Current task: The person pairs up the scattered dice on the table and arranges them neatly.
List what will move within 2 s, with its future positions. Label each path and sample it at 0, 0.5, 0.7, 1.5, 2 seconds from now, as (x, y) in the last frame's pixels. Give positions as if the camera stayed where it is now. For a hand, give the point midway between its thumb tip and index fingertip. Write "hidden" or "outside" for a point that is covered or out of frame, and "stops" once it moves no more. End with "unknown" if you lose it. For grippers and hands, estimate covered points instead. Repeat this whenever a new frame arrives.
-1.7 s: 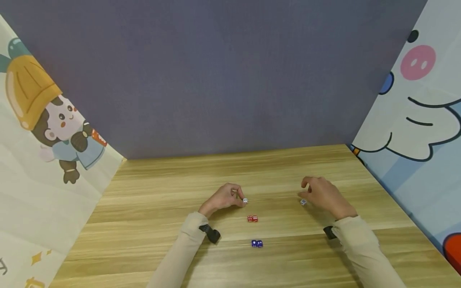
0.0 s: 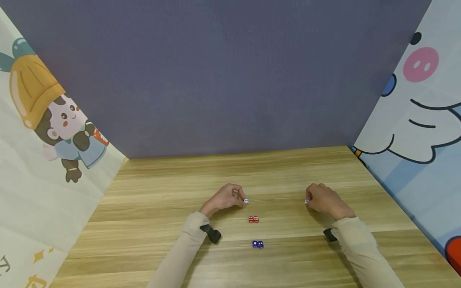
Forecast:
small white die: (307, 202) (290, 195) (280, 198) (255, 202) (255, 204)
right hand: (311, 205) (293, 199) (282, 202) (257, 206) (255, 207)

